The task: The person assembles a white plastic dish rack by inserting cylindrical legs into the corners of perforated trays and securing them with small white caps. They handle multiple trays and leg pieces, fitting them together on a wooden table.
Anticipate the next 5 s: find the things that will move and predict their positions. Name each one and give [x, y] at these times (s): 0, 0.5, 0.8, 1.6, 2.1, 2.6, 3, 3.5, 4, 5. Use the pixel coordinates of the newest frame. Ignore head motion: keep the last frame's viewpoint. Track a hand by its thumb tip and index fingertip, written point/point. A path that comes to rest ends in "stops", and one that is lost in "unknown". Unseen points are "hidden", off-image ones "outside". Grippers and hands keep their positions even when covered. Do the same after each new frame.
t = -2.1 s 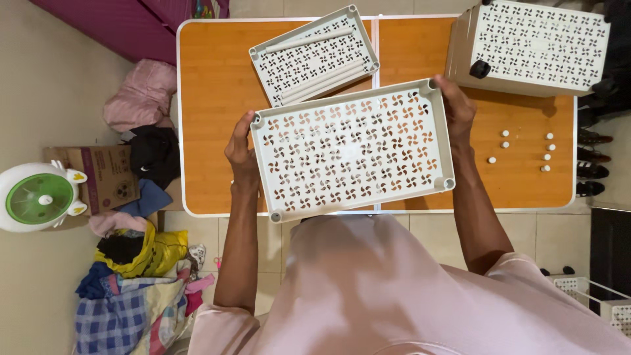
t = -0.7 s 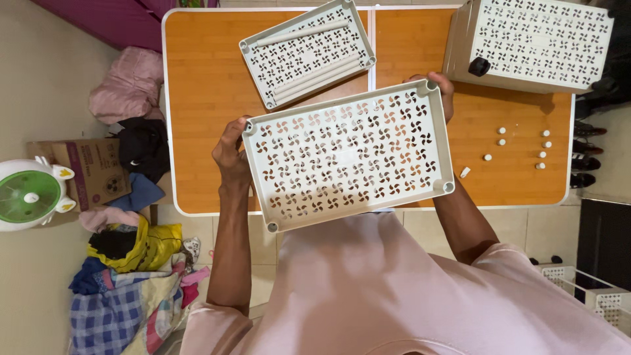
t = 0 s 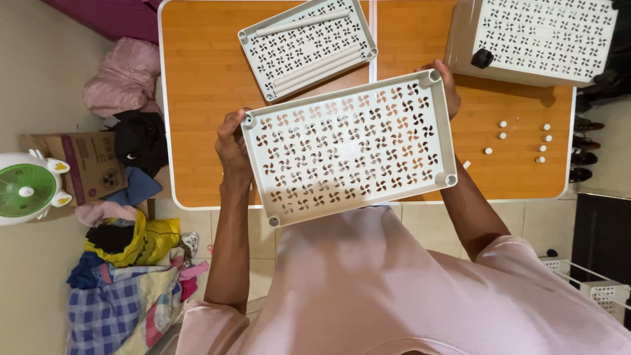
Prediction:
white perforated rack tray: [348, 149] [354, 149] [355, 149] [353, 148] [356, 150] [356, 151] [353, 150] [355, 151] [352, 153] [357, 138]
left hand: [236, 117]/[250, 121] [263, 123]/[245, 114] [264, 122]/[246, 113] [255, 121]/[260, 105] [258, 119]/[263, 105] [256, 121]/[263, 105] [257, 122]/[261, 105] [249, 115]/[258, 125] [251, 112]/[260, 129] [258, 96]/[265, 108]
right hand: [434, 76]/[441, 57] [430, 75]/[427, 66] [423, 86]/[422, 71] [444, 74]/[423, 73] [440, 79]/[426, 75] [442, 78]/[427, 76] [439, 77]/[422, 79] [440, 78]/[426, 91] [435, 79]/[419, 87] [450, 66]/[432, 74]

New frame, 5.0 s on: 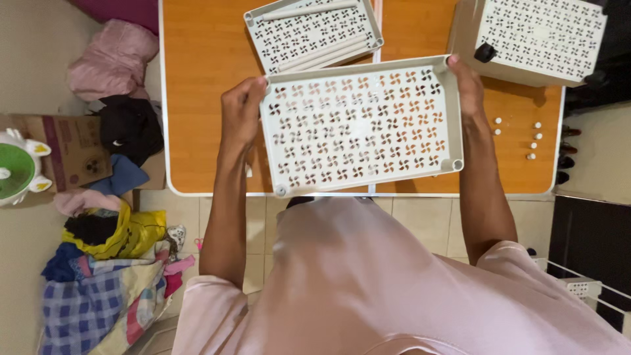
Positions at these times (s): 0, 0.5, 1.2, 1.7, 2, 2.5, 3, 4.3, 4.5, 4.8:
small white plastic hook clip: hidden hidden [413, 164] [413, 164] [412, 164] [411, 164] [420, 164] [447, 167] [429, 173] [418, 174]
left hand: [263, 79]/[269, 93] [262, 77]/[275, 74] [318, 143]/[300, 106] [486, 183]/[496, 144] [464, 180]/[464, 157] [400, 173]/[407, 159] [420, 168]/[420, 164] [437, 169]/[444, 157] [415, 174]/[423, 167] [407, 179]/[411, 174]
right hand: [456, 59]/[436, 66] [455, 55]/[437, 62] [480, 76]/[467, 67] [518, 146]/[544, 116] [472, 160]/[483, 141] [417, 169]/[414, 159] [421, 167]/[419, 162] [448, 168]/[452, 161] [435, 175]/[438, 170] [423, 181]/[425, 175]

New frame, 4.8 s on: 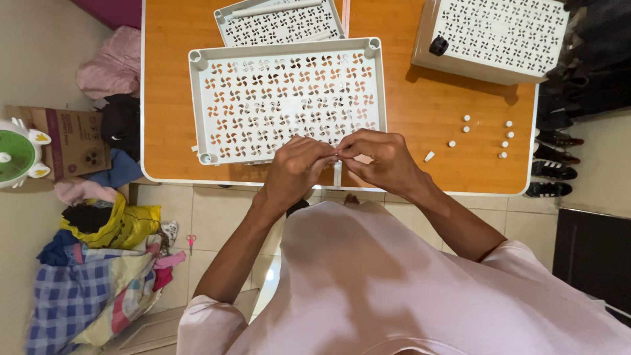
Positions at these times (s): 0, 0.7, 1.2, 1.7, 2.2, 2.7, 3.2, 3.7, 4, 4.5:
small white plastic hook clip: [337, 153] [335, 155] [333, 156] [334, 157] [336, 158] hidden hidden hidden [298, 160] [298, 160]
left hand: [331, 159]/[331, 153] [329, 160]/[328, 158] [327, 162]/[329, 160] [328, 162]/[328, 160] [332, 163]/[331, 157] [362, 163]/[357, 134] [444, 175]/[452, 149] [403, 161]/[406, 148] [399, 161]/[400, 154] [403, 156]/[406, 154]
right hand: [344, 160]/[343, 154] [344, 160]/[344, 156] [343, 165]/[344, 161] [342, 166]/[344, 161] [341, 164]/[345, 158] [391, 142]/[397, 121] [450, 154]/[461, 136] [425, 162]/[427, 150] [411, 165]/[411, 157] [406, 161]/[408, 157]

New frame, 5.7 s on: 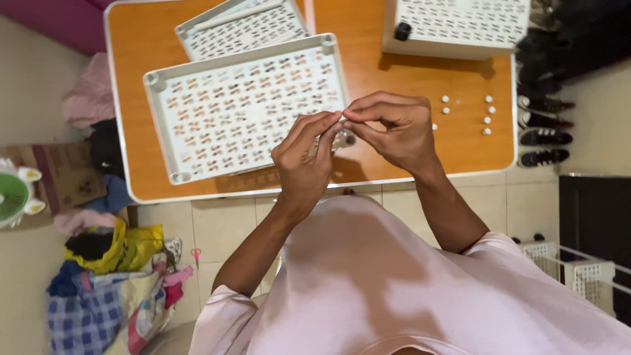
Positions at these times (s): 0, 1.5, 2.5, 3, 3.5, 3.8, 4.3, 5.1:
small white plastic hook clip: [342, 116] [235, 164] [239, 167] [238, 169] [238, 169] [234, 170] [241, 169] [241, 169]
left hand: [338, 126]/[337, 111] [219, 174]/[216, 170] [222, 175]/[217, 171] [223, 175]/[218, 167] [222, 176]/[214, 166] [215, 175]/[206, 161] [193, 141]/[168, 108] [128, 4]/outside
right hand: [348, 123]/[349, 111] [237, 169]/[231, 164] [237, 175]/[236, 168] [236, 177]/[233, 168] [230, 178]/[230, 170] [231, 173]/[224, 164] [248, 110]/[242, 88] outside

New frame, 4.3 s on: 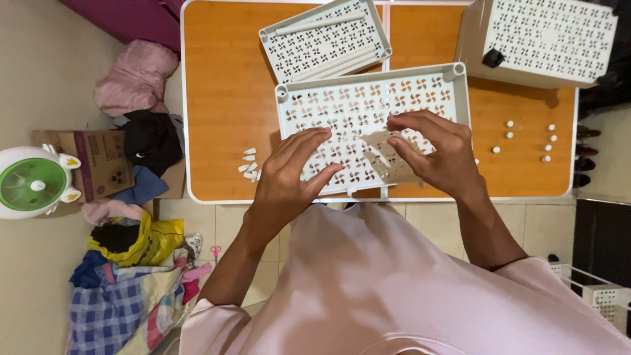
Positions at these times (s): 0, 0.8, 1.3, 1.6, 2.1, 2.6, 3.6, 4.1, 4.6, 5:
white cylindrical leg tube: hidden [331, 53] [331, 53] [331, 53] [332, 54] [340, 6] outside [246, 8] [236, 33] [236, 49]
left hand: [339, 167]/[327, 134] [278, 21]/outside [300, 52]/[293, 33] [301, 78]/[300, 71] [305, 84]/[305, 77] [300, 52]/[301, 44] [289, 65]/[289, 41] [272, 86]/[271, 68] [277, 92]/[278, 73] [278, 96]/[276, 77]
right hand: [389, 140]/[392, 120] outside [364, 39]/[357, 25] [359, 60]/[350, 53] [357, 61]/[354, 59] [365, 15]/[364, 10] outside [269, 21]/outside [256, 37]/[240, 1] [253, 62]/[238, 35]

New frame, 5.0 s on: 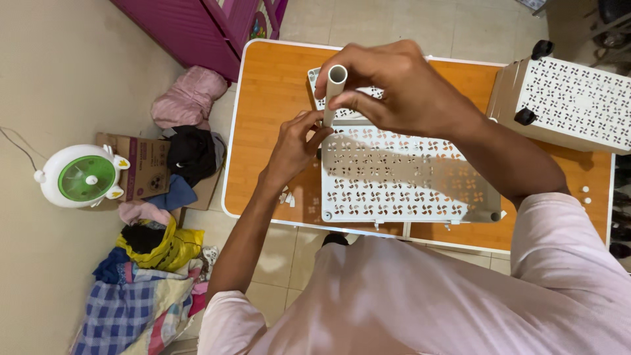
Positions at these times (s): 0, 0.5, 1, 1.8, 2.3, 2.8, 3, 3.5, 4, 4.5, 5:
white perforated rack tray: [409, 177] [411, 175] [410, 179] [409, 177] [409, 174] [407, 175] [394, 192] stops
white cylindrical leg tube: [332, 99] [333, 104] [329, 93] [329, 89] stops
left hand: [329, 131]/[331, 115] [334, 135]/[332, 114] [334, 134]/[332, 120] [332, 137]/[330, 122] [328, 141]/[327, 123] [328, 135]/[325, 124] [329, 133]/[325, 117] [329, 130]/[324, 118] [329, 136]/[323, 118] [321, 96]/[316, 87] [335, 121]/[336, 109]
right hand: [330, 105]/[324, 84] [337, 126]/[319, 116] [340, 121]/[322, 117] [331, 117]/[320, 112] [324, 121]/[320, 111] [335, 117]/[317, 118] [331, 122]/[320, 119] [325, 124]/[319, 114] [340, 131]/[327, 103] [392, 90]/[387, 71] [395, 109]/[388, 102]

